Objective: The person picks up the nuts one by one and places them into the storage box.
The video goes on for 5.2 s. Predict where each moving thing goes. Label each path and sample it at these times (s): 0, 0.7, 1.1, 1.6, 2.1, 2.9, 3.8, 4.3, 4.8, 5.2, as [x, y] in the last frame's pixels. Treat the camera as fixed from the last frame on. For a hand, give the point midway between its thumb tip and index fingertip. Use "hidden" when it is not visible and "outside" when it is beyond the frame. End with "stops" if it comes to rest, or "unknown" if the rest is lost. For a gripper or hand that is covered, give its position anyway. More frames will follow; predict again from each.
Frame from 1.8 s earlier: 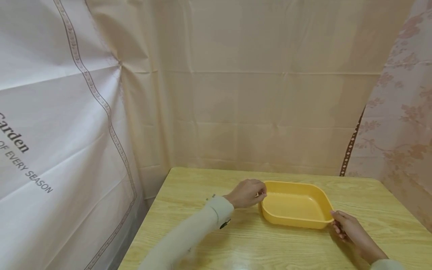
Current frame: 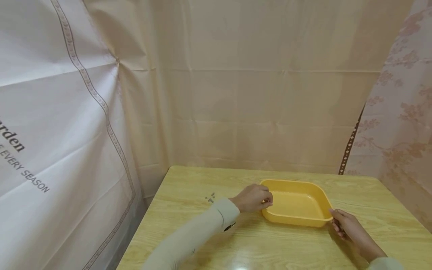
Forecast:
left hand: [272, 205] [273, 204] [266, 199] [247, 198] [227, 198] [208, 202] [208, 201] [208, 202] [205, 200] [204, 200]

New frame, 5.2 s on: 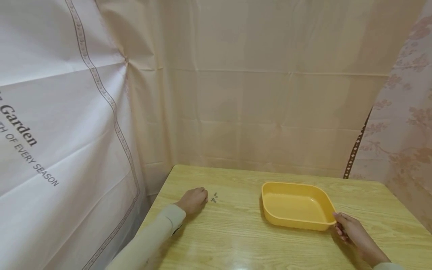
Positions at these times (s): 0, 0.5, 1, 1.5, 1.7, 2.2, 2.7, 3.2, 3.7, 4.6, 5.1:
small metal nut: hidden hidden hidden hidden hidden [211, 197] [213, 197] [215, 196] [218, 195] [225, 193] [227, 193]
left hand: [207, 199] [207, 200] [208, 199] [209, 198] [210, 198] [211, 198] [214, 196] [216, 195] [219, 194] [225, 192] [228, 192]

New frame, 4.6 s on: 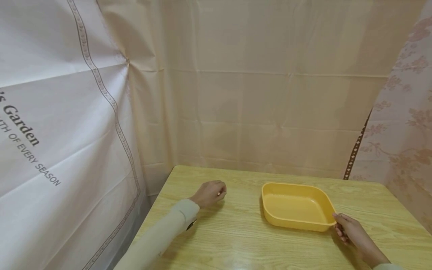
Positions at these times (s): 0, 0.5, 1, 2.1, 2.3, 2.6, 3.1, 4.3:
small metal nut: [225, 194] [227, 193] [230, 193] [235, 192] [237, 192] [238, 192] [241, 192] [254, 192]
left hand: [226, 192] [228, 193] [230, 193] [237, 192] [237, 192] [239, 191] [242, 191] [254, 192]

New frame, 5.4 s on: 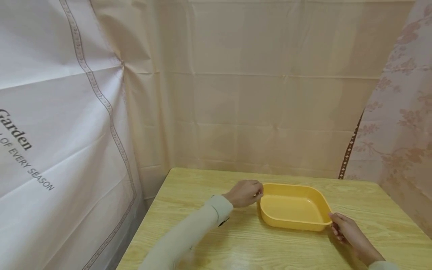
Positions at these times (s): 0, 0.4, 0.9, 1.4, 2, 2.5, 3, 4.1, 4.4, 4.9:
small metal nut: [261, 194] [265, 196] [267, 198] [268, 199] [284, 208] [299, 217] stops
left hand: [263, 195] [266, 196] [268, 199] [268, 201] [266, 201] [263, 201] [255, 199] [219, 199] [213, 200] [209, 203]

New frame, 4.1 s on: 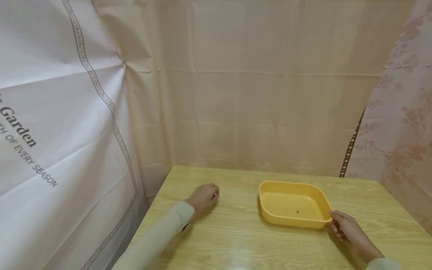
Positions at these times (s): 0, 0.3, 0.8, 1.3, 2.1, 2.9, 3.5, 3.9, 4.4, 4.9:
left hand: [219, 196] [214, 198] [210, 201] [212, 202] [210, 199] [209, 200] [209, 197] [209, 196] [211, 195] [214, 193]

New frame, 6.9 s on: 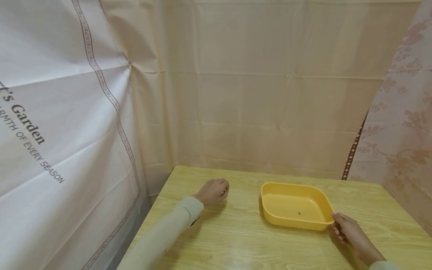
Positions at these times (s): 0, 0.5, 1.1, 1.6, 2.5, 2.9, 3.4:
small metal nut: [227, 191] [231, 191] [235, 191] [238, 190] [241, 190] [244, 189] [250, 190]
left hand: [228, 191] [232, 190] [236, 190] [239, 190] [243, 190] [246, 189] [251, 190]

